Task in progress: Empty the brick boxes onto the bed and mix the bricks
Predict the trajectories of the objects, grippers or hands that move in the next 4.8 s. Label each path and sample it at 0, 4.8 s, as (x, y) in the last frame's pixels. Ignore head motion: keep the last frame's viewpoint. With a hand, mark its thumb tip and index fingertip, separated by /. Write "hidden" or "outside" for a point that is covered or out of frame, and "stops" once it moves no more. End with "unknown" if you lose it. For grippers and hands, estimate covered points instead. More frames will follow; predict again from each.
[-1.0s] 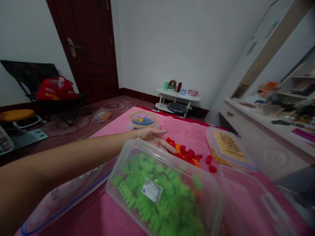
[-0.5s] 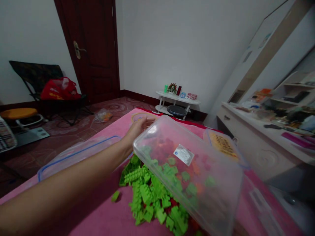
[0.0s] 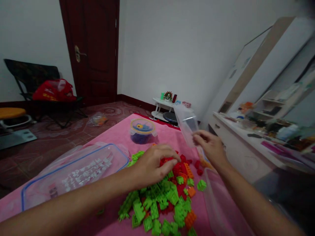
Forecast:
clear rectangular plastic box: (188, 125) (178, 140)
bunch of green toy bricks: (157, 197) (163, 190)
left hand: (176, 162)/(182, 166) (152, 213)/(162, 180)

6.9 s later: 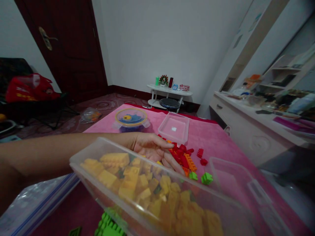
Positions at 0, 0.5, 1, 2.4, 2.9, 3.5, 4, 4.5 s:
clear rectangular plastic box: hidden hidden (164, 193) (147, 146) (156, 134) (213, 210) (216, 123) (206, 134)
bunch of yellow toy bricks: hidden hidden (153, 206) (129, 210) (129, 210) (129, 210) (162, 191) (167, 187)
left hand: (173, 146)/(181, 159) (151, 112)/(161, 125) (132, 145)/(133, 126) (106, 129)/(106, 121) (108, 131)/(111, 126) (109, 142)/(115, 129) (154, 186)/(156, 159) (152, 181)/(156, 159)

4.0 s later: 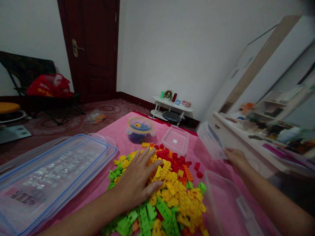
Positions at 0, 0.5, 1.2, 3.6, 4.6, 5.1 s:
clear rectangular plastic box: (212, 141) (203, 150) (216, 151) stops
round clear plastic container: (140, 131) (140, 131) (140, 131) (158, 129) (192, 155) (187, 157)
bunch of yellow toy bricks: (167, 187) (136, 181) stops
bunch of blue toy bricks: (139, 135) (139, 135) (139, 135) (154, 127) (179, 159) (172, 170)
left hand: (160, 183)/(163, 163) (159, 180)/(162, 163) (130, 139)/(139, 125) (147, 128)/(146, 129) (163, 155)/(160, 146) (162, 152)/(158, 142)
right hand: (219, 147)/(218, 150) (212, 153)/(213, 155) (164, 178)/(158, 177) (191, 159)/(190, 150) (190, 171)/(195, 142) (194, 172)/(190, 145)

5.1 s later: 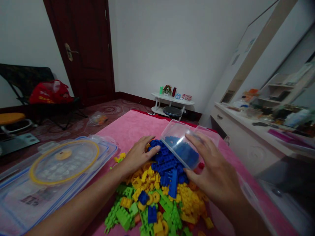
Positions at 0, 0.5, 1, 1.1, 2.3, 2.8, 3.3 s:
round clear plastic container: (181, 147) (172, 145) (184, 148) (188, 149) (148, 119) (151, 128) (158, 129)
bunch of blue toy bricks: (170, 163) (163, 178) (169, 167) stops
left hand: (160, 146)/(157, 137) (158, 145)/(153, 131) (160, 157)/(160, 143) (160, 155)/(160, 143) (143, 118)/(141, 118) (147, 125)/(144, 125) (161, 128)/(159, 122)
right hand: (192, 163)/(186, 136) (183, 163)/(177, 138) (193, 164)/(185, 139) (194, 163)/(188, 137) (218, 143)/(225, 125) unknown

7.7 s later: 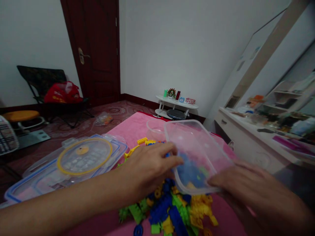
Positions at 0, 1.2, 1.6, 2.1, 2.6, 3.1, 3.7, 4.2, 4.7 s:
clear rectangular plastic box: hidden (184, 131) (184, 131) (184, 131) (184, 131) (184, 131) (185, 133) (188, 134) (189, 137)
clear rectangular plastic box: (194, 156) (160, 113) (162, 128) (161, 128) (161, 131) (155, 131) stops
round clear plastic container: (157, 128) (137, 137) (133, 128) (133, 128) (139, 133) (130, 129) stops
left hand: (172, 168)/(185, 160) (155, 118)/(154, 115) (165, 127)/(165, 123) (163, 137)/(163, 134) (146, 138)/(142, 129) (134, 127)/(132, 128) (140, 133)/(138, 131) (174, 139)/(180, 134) (180, 146)/(186, 147)

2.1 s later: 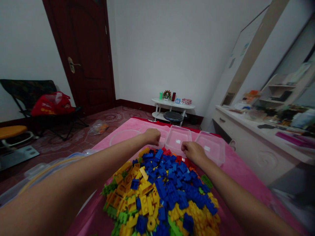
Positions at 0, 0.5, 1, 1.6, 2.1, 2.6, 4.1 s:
clear rectangular plastic box: (178, 139) (178, 139) (178, 139) (180, 140) (183, 141) (186, 144) (183, 149)
clear rectangular plastic box: (211, 147) (211, 147) (211, 147) (211, 147) (211, 148) hidden (218, 167)
clear rectangular plastic box: (155, 136) (154, 139) (149, 139) stops
round clear plastic container: (123, 138) (131, 143) (120, 140) stops
bunch of green toy bricks: (123, 220) (123, 220) (123, 220) (123, 220) (123, 220) (123, 220) outside
bunch of yellow toy bricks: (138, 193) (138, 193) (138, 193) (138, 193) (138, 193) (138, 193) (129, 182)
bunch of blue toy bricks: (172, 180) (172, 180) (172, 180) (172, 180) (172, 180) (172, 180) (167, 206)
left hand: (158, 145)/(157, 141) (137, 150)/(132, 139) (123, 138)/(122, 138) (130, 143)/(129, 141) (170, 147)/(175, 141) (177, 154)/(184, 154) outside/(184, 204)
right hand: (188, 152)/(183, 151) (164, 144)/(161, 140) (158, 146)/(160, 144) (181, 139)/(179, 136) (201, 158)/(203, 157) unknown

